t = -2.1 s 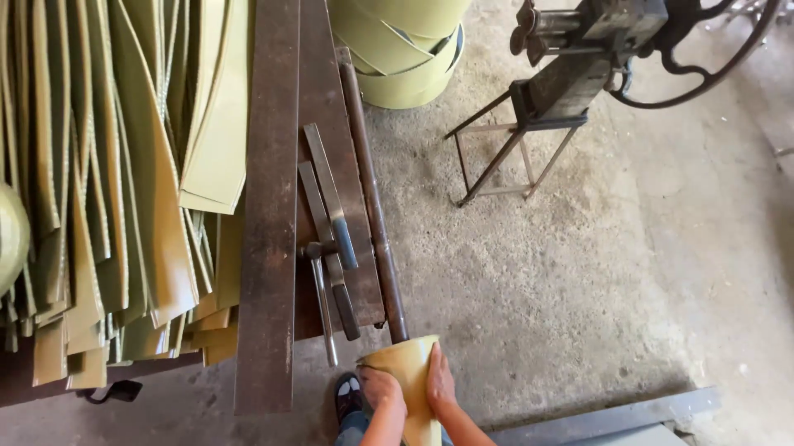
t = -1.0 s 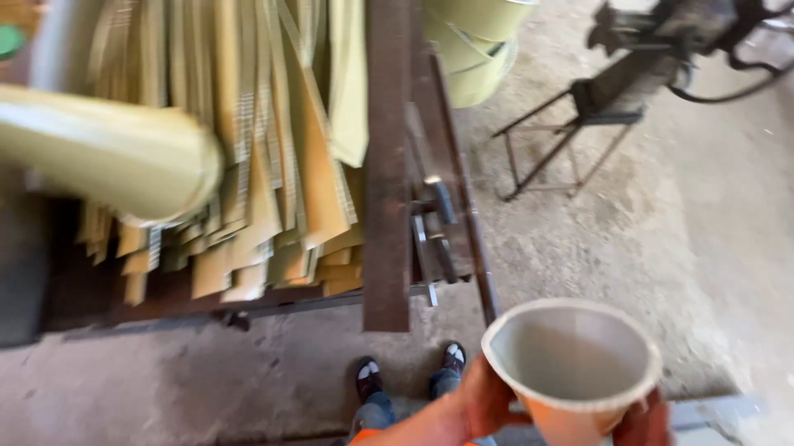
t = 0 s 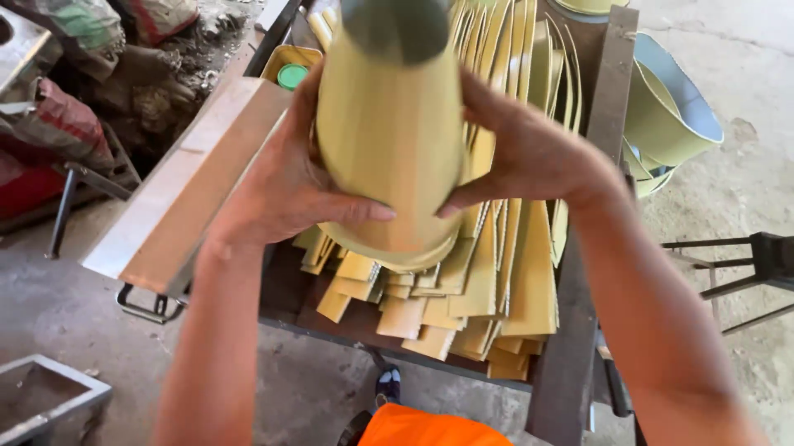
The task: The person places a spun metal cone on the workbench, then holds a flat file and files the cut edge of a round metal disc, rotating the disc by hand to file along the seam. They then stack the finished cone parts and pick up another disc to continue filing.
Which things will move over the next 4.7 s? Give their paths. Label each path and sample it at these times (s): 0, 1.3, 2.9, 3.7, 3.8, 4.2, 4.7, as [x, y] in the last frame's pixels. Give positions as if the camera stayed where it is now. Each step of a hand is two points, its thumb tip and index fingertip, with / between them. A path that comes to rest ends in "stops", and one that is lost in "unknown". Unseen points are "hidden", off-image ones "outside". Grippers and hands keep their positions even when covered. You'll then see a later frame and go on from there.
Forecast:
yellow sheet-metal cone: [391, 130] [316, 186] [445, 230] [660, 331] [652, 350] [696, 347] [708, 186]
nested stack of yellow metal cones: [397, 258] [397, 258] [566, 274] outside outside outside outside
left hand: [388, 220]/[338, 61] [303, 174]/[268, 168] [396, 258]/[356, 199] [656, 347]/[648, 336] [645, 351]/[645, 342] [646, 357]/[659, 343] [670, 208]/[648, 199]
right hand: [445, 214]/[430, 53] [567, 244]/[567, 240] [536, 271]/[526, 248] outside/[788, 348] outside/[785, 350] outside outside

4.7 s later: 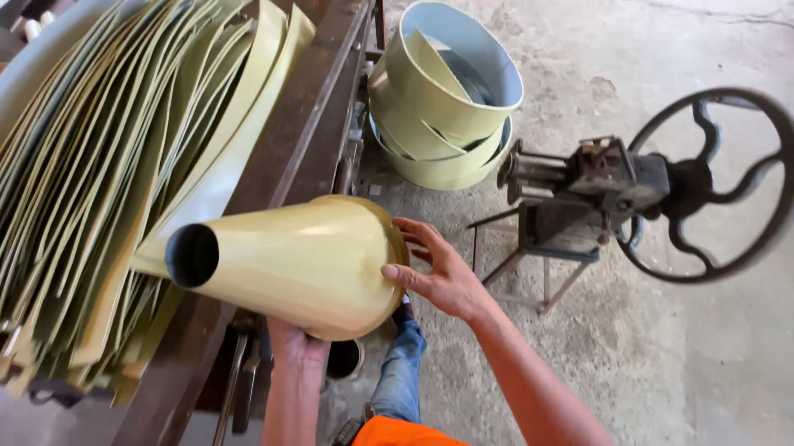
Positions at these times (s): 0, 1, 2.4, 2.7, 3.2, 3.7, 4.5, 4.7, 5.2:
yellow sheet-metal cone: [295, 264] [198, 32] outside outside outside outside outside outside outside
nested stack of yellow metal cones: [391, 248] [314, 38] outside outside outside outside outside outside outside
left hand: [284, 283]/[294, 262] [219, 17]/[229, 21] outside outside outside outside outside outside outside
right hand: [389, 271]/[399, 218] outside outside outside outside outside outside outside outside

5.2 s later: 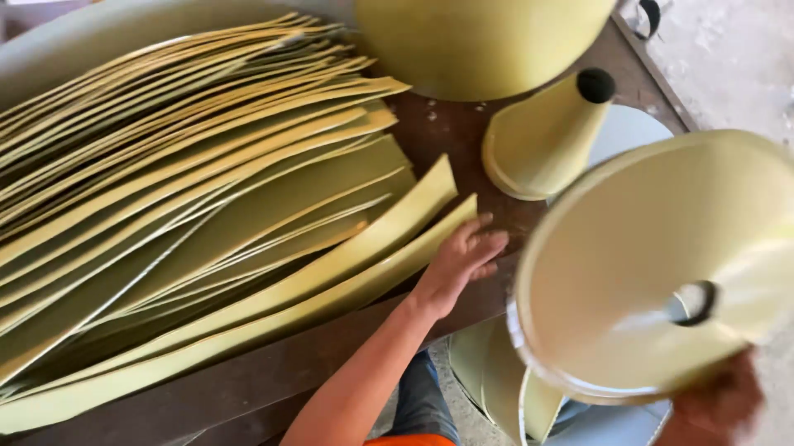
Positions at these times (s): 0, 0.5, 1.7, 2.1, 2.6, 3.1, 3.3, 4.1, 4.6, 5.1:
shallow conical metal disc with grey underside: [664, 273] [346, 318] outside outside outside outside outside outside outside outside
nested yellow conical metal discs: [608, 394] outside outside outside outside outside stops
left hand: [489, 242]/[481, 222] [254, 372]/[258, 338] outside outside outside outside outside outside outside outside
right hand: [748, 344]/[730, 309] [520, 260]/[503, 255] [350, 405]/[342, 388] outside/[223, 437] outside/[181, 434] outside outside outside outside outside

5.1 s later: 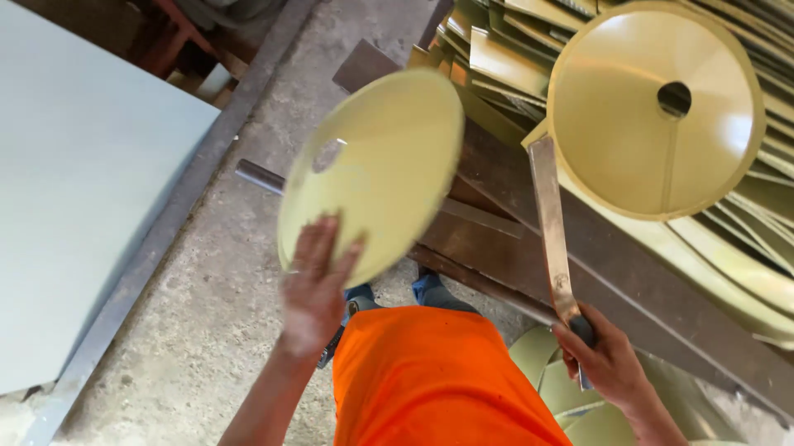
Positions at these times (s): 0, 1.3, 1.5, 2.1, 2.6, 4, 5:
shallow conical metal disc with grey underside: [370, 180] [376, 185] [374, 185] [382, 192] [379, 191] [377, 187] [369, 206]
flat steel file with blue handle: [557, 254] [507, 164] [486, 167] [473, 151] [469, 154] [472, 147] [486, 154]
left hand: [335, 263]/[356, 243] [341, 229]/[317, 225] [339, 230]/[314, 224] [332, 213]/[317, 202] [305, 231]/[312, 214] [320, 206]/[308, 197] [311, 241]/[299, 236]
right hand: [561, 333]/[559, 322] [537, 224]/[554, 229] [525, 217]/[544, 220] [517, 199]/[536, 201] [510, 202]/[527, 198] [519, 200]/[535, 208] [513, 215]/[531, 223]

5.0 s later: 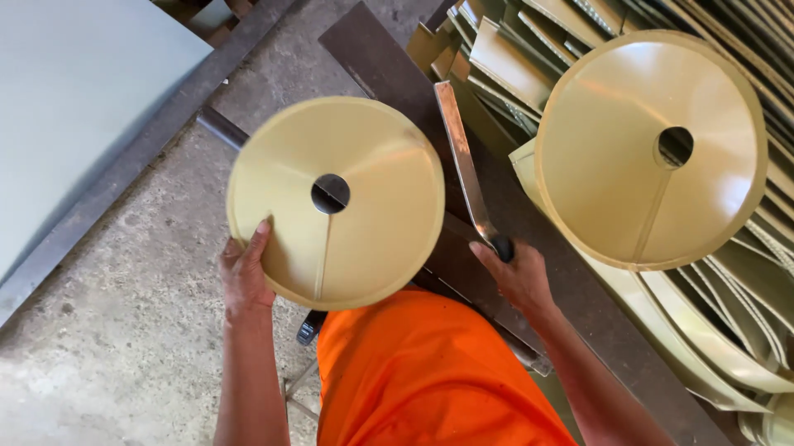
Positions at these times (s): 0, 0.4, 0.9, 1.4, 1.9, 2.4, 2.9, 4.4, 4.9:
shallow conical metal disc with grey underside: [335, 201] [348, 223] [275, 129] [221, 106] [352, 199] [356, 193] [357, 190] [382, 196] [367, 186]
flat steel file with blue handle: [468, 173] [457, 127] [469, 135] [503, 205] [490, 189] [464, 170] [460, 175] [482, 189] [472, 189]
left hand: [264, 227]/[254, 216] [304, 262]/[238, 240] [201, 149]/[189, 169] [163, 76]/[136, 81] [310, 120]/[288, 130] [323, 117]/[297, 125] [321, 116]/[298, 129] [413, 142]/[382, 120] [389, 120]/[352, 112]
right hand: [478, 244]/[495, 254] [424, 210]/[430, 204] [478, 222]/[488, 229] [515, 270]/[527, 277] [509, 253]/[523, 262] [496, 231]/[515, 236] [492, 233]/[512, 238] [503, 250]/[516, 258] [497, 247]/[512, 252]

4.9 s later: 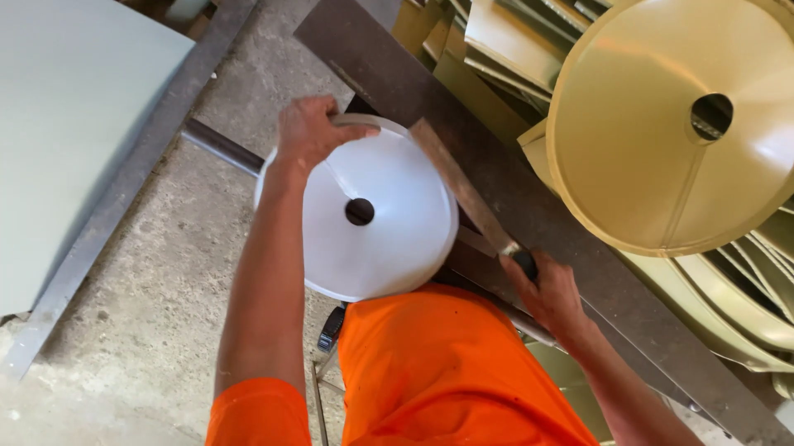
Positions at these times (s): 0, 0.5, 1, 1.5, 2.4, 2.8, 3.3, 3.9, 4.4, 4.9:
shallow conical metal disc with grey underside: [359, 208] [345, 213] [344, 221] [344, 219] [345, 224] [347, 220] [346, 220] [336, 223] stops
flat steel file with blue handle: [471, 198] [464, 169] [467, 185] [461, 190] [455, 192] [469, 187] [452, 191] [468, 180] [452, 192] [462, 182]
left hand: [373, 135]/[332, 129] [374, 138]/[336, 126] [370, 141]/[331, 126] [336, 137]/[291, 134] [354, 139]/[309, 131] [334, 141]/[288, 150] [342, 142]/[306, 137] [325, 135]/[287, 146] [284, 144]/[254, 174] [250, 170]/[236, 205]
right hand: [503, 262]/[521, 262] [499, 240]/[523, 245] [499, 248]/[521, 250] [496, 252]/[517, 256] [491, 254]/[514, 258] [497, 257]/[518, 260] [490, 257]/[510, 258] [496, 259]/[518, 265] [485, 259]/[507, 262] [486, 259]/[510, 266]

